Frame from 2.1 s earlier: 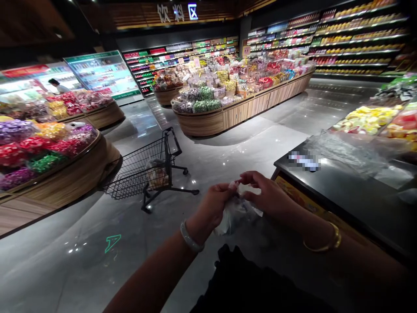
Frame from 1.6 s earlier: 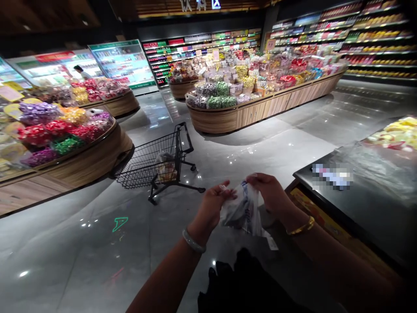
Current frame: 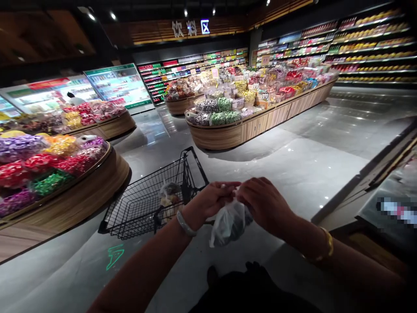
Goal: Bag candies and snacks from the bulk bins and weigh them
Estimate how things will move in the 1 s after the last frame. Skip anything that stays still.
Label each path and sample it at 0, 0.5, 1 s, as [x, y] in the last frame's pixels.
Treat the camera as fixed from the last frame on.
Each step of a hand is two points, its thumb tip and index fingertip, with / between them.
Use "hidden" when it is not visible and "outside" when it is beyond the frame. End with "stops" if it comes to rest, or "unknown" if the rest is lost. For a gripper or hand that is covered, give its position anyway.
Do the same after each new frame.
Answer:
filled plastic bag of dark snacks: [230, 223] [203, 209] [168, 197]
left hand: [237, 190]/[239, 187] [197, 189]/[204, 185] [168, 177]/[174, 174]
right hand: [242, 194]/[239, 198] [197, 191]/[198, 187] [166, 171]/[172, 173]

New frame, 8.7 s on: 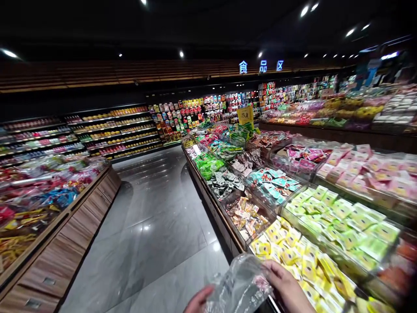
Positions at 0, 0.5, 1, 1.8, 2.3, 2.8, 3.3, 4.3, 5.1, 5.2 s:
clear open plastic bag: [238, 287] [217, 237] [206, 206] [187, 176] [194, 167] [195, 166] [196, 165] stops
small bright green snack packet: hidden hidden hidden hidden [208, 159] [198, 150] [197, 159] [194, 152] [198, 151] hidden
small bright green snack packet: hidden hidden hidden hidden hidden hidden [209, 156] [210, 159] [208, 145] [202, 145]
right hand: [262, 270]/[261, 272] [239, 210]/[240, 218] [216, 178]/[216, 181] [208, 163]/[205, 163] [211, 158]/[207, 158] [198, 149]/[197, 151] [198, 160]/[198, 160] [211, 160]/[210, 161] [208, 146]/[209, 145] [203, 146]/[202, 145]

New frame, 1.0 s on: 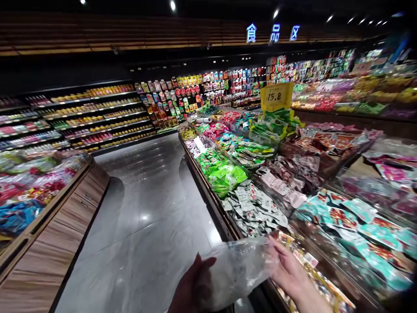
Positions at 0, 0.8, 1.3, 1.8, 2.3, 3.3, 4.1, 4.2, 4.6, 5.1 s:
clear open plastic bag: [236, 270] [192, 194] [200, 176] [202, 175] [203, 173] [202, 172] [206, 171] stops
small bright green snack packet: hidden hidden [221, 165] [208, 152] [206, 166] [201, 156] [208, 153] hidden hidden hidden
small bright green snack packet: hidden hidden hidden hidden [223, 161] [223, 164] [224, 145] [214, 146] [210, 155] [209, 152]
left hand: [204, 254]/[213, 261] [171, 174]/[176, 171] [185, 157]/[190, 154] [195, 152]/[200, 152] [198, 149]/[203, 150] [195, 150]/[199, 147] [196, 150]/[196, 149] [197, 150]/[198, 149] stops
right hand: [266, 238]/[268, 246] [223, 171]/[217, 170] [225, 163]/[220, 162] [208, 151]/[206, 154] [207, 168]/[206, 166] [225, 165]/[223, 166] [223, 146]/[224, 144] [215, 147]/[214, 145] [216, 157]/[214, 156] [231, 169]/[227, 168]

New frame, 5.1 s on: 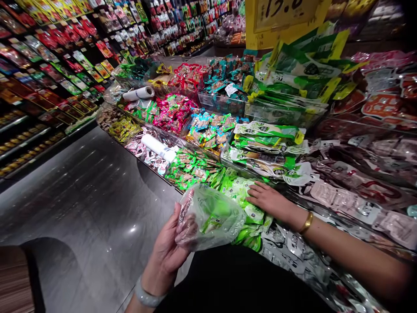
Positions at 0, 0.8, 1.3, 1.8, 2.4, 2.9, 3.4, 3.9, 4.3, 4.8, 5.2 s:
clear open plastic bag: [210, 217] [208, 220] [210, 222] [210, 220] [208, 220] [210, 222] [211, 221] [214, 219] [232, 207] [212, 218] [208, 219]
small bright green snack packet: [253, 207] [216, 215] [214, 225] [213, 224] hidden hidden hidden hidden hidden hidden hidden
small bright green snack packet: hidden hidden [248, 202] [248, 202] [229, 214] [216, 217] [215, 218] hidden hidden hidden hidden
small bright green snack packet: hidden hidden hidden hidden hidden hidden [264, 196] [269, 188] [349, 181] [232, 203] [220, 219]
left hand: [181, 206]/[182, 220] [183, 206]/[189, 213] [182, 208]/[182, 223] [182, 208]/[189, 207] [183, 208]/[183, 224] [183, 210]/[190, 215] [184, 210]/[186, 223] [182, 202]/[177, 226] [204, 183]/[217, 186] [189, 199]/[203, 189] [189, 199]/[208, 189]
right hand: [255, 200]/[246, 200] [213, 222]/[210, 215] [250, 200]/[239, 197] [252, 204]/[251, 209] [230, 218]/[230, 212] [257, 204]/[254, 195] [268, 205]/[265, 192] [273, 194]/[271, 186] [324, 191]/[326, 175] [241, 208]/[242, 201] [213, 235]/[208, 219]

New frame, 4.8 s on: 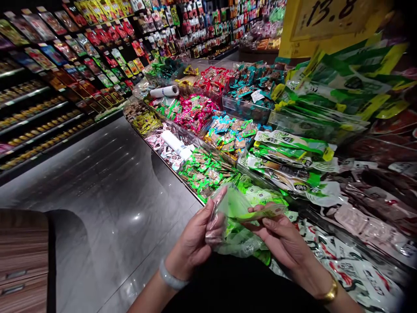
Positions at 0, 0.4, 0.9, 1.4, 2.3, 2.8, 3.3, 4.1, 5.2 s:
clear open plastic bag: [233, 223] [229, 223] [237, 210] [256, 184] [273, 191] [273, 188] [271, 187] [274, 185] [267, 185]
small bright green snack packet: [254, 211] [239, 224] [250, 211] [270, 183] [273, 182] [271, 185] hidden hidden hidden
long green, white and yellow snack packet: [295, 143] [295, 143] [295, 143] [295, 143] [287, 140] [337, 123] [288, 169] [263, 179] [267, 184]
long green, white and yellow snack packet: hidden hidden hidden hidden hidden [310, 131] [310, 131] [310, 131] [305, 117]
left hand: [212, 199]/[225, 192] [218, 200]/[235, 193] [201, 193]/[213, 170] [223, 170]/[227, 159] [231, 177]/[242, 168] [233, 172]/[242, 163] [231, 171]/[241, 161] [237, 168]/[245, 159] [230, 171]/[236, 160]
right hand: [265, 218]/[265, 211] [231, 239]/[225, 222] [250, 235]/[249, 184] [266, 199]/[280, 202] [294, 142]/[295, 138] [335, 110]/[335, 102] [289, 177]/[280, 172] [250, 191]/[253, 197] [304, 117]/[297, 115]

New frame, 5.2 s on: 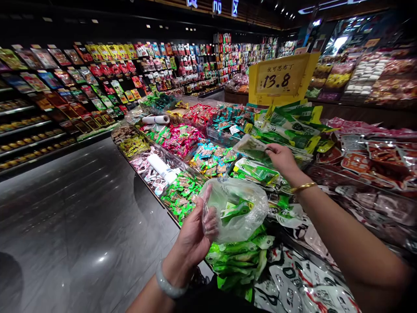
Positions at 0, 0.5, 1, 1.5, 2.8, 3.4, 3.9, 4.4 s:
long green, white and yellow snack packet: [262, 153] [234, 202] [235, 204] [236, 205] [242, 200] hidden hidden hidden
long green, white and yellow snack packet: [257, 172] [257, 172] [257, 172] [257, 172] [261, 164] [247, 191] [247, 191] [243, 194]
left hand: [203, 197]/[210, 187] [203, 195]/[211, 185] [205, 194]/[213, 183] [200, 195]/[208, 183] [208, 195]/[217, 184] [206, 191]/[213, 180] [208, 190]/[216, 180] [205, 194]/[214, 184]
right hand: [265, 151]/[261, 149] [259, 196]/[250, 200] unknown

